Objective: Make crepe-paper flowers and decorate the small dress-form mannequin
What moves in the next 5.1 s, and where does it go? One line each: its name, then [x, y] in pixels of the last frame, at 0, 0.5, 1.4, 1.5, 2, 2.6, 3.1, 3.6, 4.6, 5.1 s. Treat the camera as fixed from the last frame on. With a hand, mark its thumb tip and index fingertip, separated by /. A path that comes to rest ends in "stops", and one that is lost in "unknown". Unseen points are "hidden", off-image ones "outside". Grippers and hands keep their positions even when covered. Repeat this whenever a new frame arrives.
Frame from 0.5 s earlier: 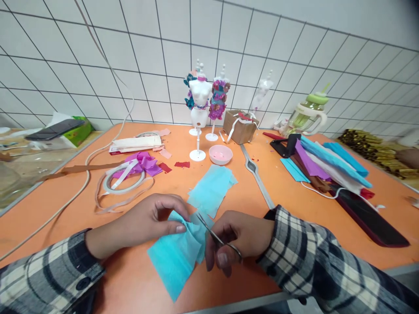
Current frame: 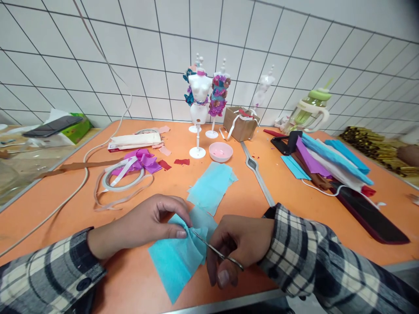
light blue crepe paper piece: [179, 254] [180, 252] [186, 239] [186, 239] [184, 244] [181, 263] [183, 260] [183, 259] [184, 262] [184, 264]
left hand: [186, 236]/[189, 231] [187, 233]/[189, 229] [186, 213]/[197, 218] [187, 220]/[196, 219] [193, 235]/[189, 225] [197, 253]/[200, 240] [197, 243]/[197, 239] [196, 239]/[198, 234] [198, 244]/[196, 243] [200, 246]/[195, 246]
right hand: [226, 303]/[210, 290] [227, 303]/[213, 293] [220, 300]/[210, 285] [218, 294]/[209, 283] [220, 289]/[210, 284] [229, 298]/[211, 293] [228, 311]/[206, 287] [225, 313]/[207, 283] [223, 309]/[213, 277] [224, 311]/[215, 280]

